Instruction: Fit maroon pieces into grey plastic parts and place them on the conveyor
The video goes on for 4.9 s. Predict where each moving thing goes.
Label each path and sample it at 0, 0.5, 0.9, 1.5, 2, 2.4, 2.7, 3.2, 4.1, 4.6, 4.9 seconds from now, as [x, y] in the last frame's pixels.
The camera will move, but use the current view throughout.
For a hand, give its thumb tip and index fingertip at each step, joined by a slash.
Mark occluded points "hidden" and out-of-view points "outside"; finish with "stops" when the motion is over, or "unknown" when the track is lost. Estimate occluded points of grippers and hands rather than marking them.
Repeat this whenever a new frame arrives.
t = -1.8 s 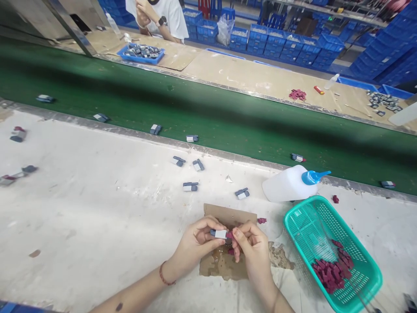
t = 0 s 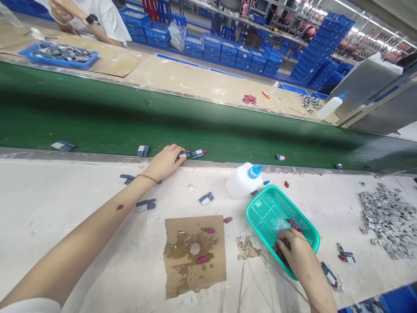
grey plastic part: [184, 156] [175, 184] [144, 226] [128, 234] [144, 240] [148, 244] [156, 244] [188, 177] [245, 157] stops
maroon piece: hidden [255, 231] [197, 238] [187, 236] [177, 235] [172, 240] [175, 241] [202, 176] [239, 154] stops
grey plastic part: [63, 146] [63, 146] [63, 146] [63, 146] [63, 146] [63, 146] [63, 146] [63, 146] [147, 156] [179, 160] [177, 185]
left hand: [185, 157]/[186, 154] [189, 189]/[182, 183] [181, 227]/[177, 221] [175, 230]/[180, 220] [188, 245]/[182, 235] [191, 249]/[184, 241] [191, 248]/[186, 243] [205, 180]/[205, 176] [185, 162]/[193, 156] [173, 160]/[179, 163] [176, 178]/[181, 183]
right hand: [278, 237]/[276, 243] [258, 227]/[250, 230] [209, 235]/[210, 241] [192, 242]/[192, 256] [198, 226]/[201, 237] [191, 234]/[192, 243] [190, 237]/[193, 249] [220, 217]/[215, 210] [221, 228]/[210, 230] [288, 248]/[273, 242] [295, 275]/[290, 263]

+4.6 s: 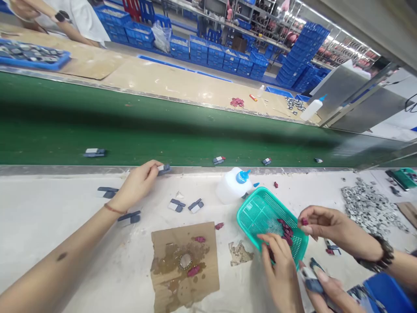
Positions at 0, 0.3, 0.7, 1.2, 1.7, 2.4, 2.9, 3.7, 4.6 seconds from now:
grey plastic part: [163, 169] [159, 197] [151, 233] [146, 252] [150, 259] [113, 256] [106, 254] [121, 265] [164, 198]
maroon piece: hidden hidden hidden [265, 234] [245, 225] [150, 264] [147, 263] [140, 261] [176, 197]
left hand: [158, 167]/[166, 169] [161, 187]/[168, 191] [147, 226]/[158, 219] [160, 245]/[167, 234] [169, 251]/[177, 239] [163, 243]/[168, 235] [160, 245]/[170, 230] [172, 260]/[180, 243] [180, 201]/[183, 192]
right hand: [277, 249]/[263, 244] [284, 275]/[279, 264] [258, 222]/[255, 221] [265, 229]/[261, 224] [252, 223]/[247, 217] [182, 250]/[188, 266] [183, 249]/[188, 265] [180, 247]/[187, 253] [225, 229]/[220, 228]

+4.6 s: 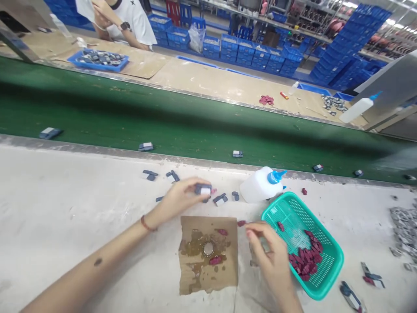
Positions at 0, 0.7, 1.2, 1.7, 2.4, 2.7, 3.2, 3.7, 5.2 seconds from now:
grey plastic part: [203, 190] [220, 158] stops
maroon piece: [214, 190] [227, 158] stops
grey plastic part: [238, 154] [250, 158] [229, 156] [187, 216] [185, 225] [186, 228] [192, 234] [193, 234] [194, 245]
maroon piece: hidden hidden [259, 239] [208, 247] [207, 244] [207, 243] [208, 238] [206, 236] [204, 248]
left hand: [210, 194]/[211, 186] [249, 162]/[253, 158] [232, 160]/[230, 158] [197, 221]/[194, 213] [192, 226]/[193, 223] [190, 226]/[195, 218] [198, 241]/[202, 228] [199, 242]/[201, 229] [201, 242]/[204, 248]
right hand: [251, 230]/[245, 228] [283, 228]/[279, 228] [262, 234]/[260, 238] [209, 247]/[204, 252] [209, 247]/[202, 249] [211, 244]/[206, 246] [214, 239]/[209, 239] [213, 242]/[206, 240] [212, 253]/[196, 249]

